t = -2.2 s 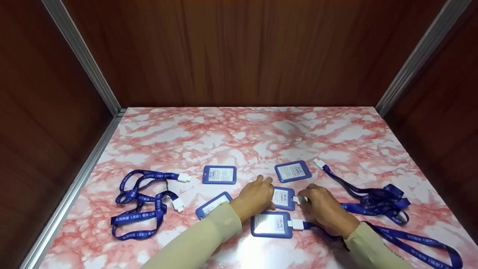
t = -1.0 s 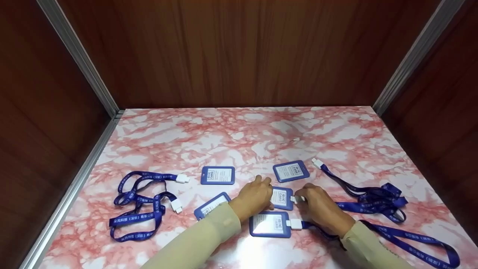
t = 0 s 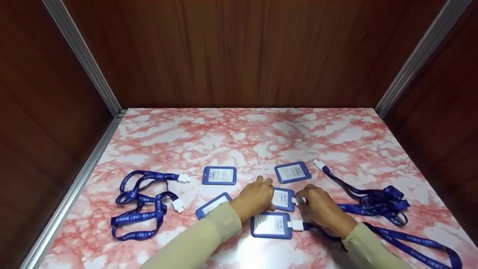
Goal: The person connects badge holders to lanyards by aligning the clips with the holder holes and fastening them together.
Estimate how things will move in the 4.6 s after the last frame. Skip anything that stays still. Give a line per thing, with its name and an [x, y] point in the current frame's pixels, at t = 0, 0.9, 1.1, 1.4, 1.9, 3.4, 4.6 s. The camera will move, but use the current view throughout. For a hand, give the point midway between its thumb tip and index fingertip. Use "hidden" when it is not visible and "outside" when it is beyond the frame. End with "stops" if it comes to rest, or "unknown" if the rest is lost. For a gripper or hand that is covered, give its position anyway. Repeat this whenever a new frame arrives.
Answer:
blue lanyard with white clip: [357, 209] [356, 210] [357, 210] [357, 210] [359, 210] [344, 208] [344, 208]
blue lanyard with white clip: [362, 193] [362, 193] [362, 193] [362, 193] [362, 193] [362, 193] [377, 193]
right hand: [302, 201] [301, 201] [300, 198] [303, 196] [307, 192] [322, 170] [326, 165]

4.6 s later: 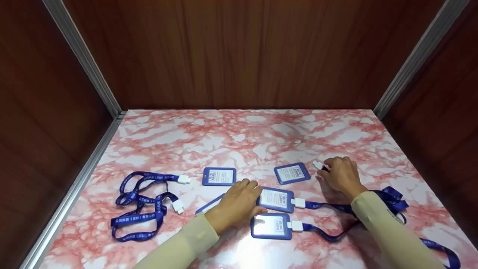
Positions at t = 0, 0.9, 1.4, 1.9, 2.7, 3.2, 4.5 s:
left hand: [269, 196] [267, 197] [268, 196] [271, 195] [276, 191] [281, 187] [285, 176]
right hand: [325, 166] [321, 167] [321, 168] [323, 170] [323, 174] [323, 175] [320, 179]

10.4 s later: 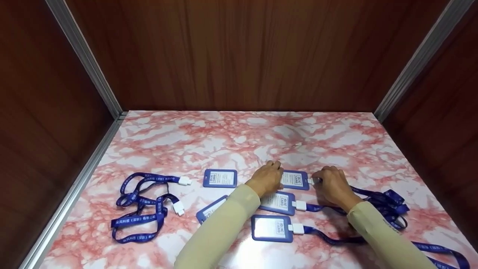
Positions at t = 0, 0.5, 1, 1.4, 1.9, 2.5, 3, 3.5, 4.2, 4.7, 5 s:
left hand: [285, 177] [285, 177] [285, 177] [286, 177] [285, 176] [284, 172] [279, 168] [273, 169] [262, 174] [256, 176] [250, 179]
right hand: [319, 181] [318, 180] [317, 181] [317, 181] [316, 180] [315, 179] [314, 172] [310, 174] [306, 177] [304, 178] [302, 179]

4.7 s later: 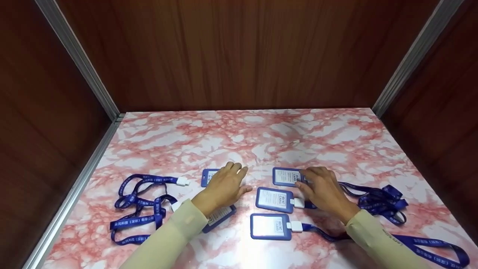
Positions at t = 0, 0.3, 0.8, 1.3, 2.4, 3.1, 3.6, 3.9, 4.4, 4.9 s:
left hand: [253, 175] [248, 178] [240, 182] [235, 185] [223, 187] [213, 188] [200, 197] [189, 201] [182, 204] [181, 207]
right hand: [301, 176] [300, 176] [298, 177] [295, 178] [289, 181] [284, 182] [279, 186] [278, 187] stops

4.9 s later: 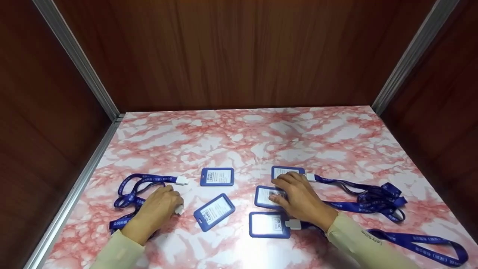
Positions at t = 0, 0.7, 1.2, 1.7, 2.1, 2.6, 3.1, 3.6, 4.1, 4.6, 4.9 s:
left hand: [180, 206] [181, 215] [185, 218] [186, 220] [185, 221] [186, 221] [184, 221] [184, 223] stops
right hand: [274, 187] [264, 190] [258, 193] [250, 197] [245, 199] [239, 200] [234, 201] [227, 204] [222, 206] [222, 209] [224, 211]

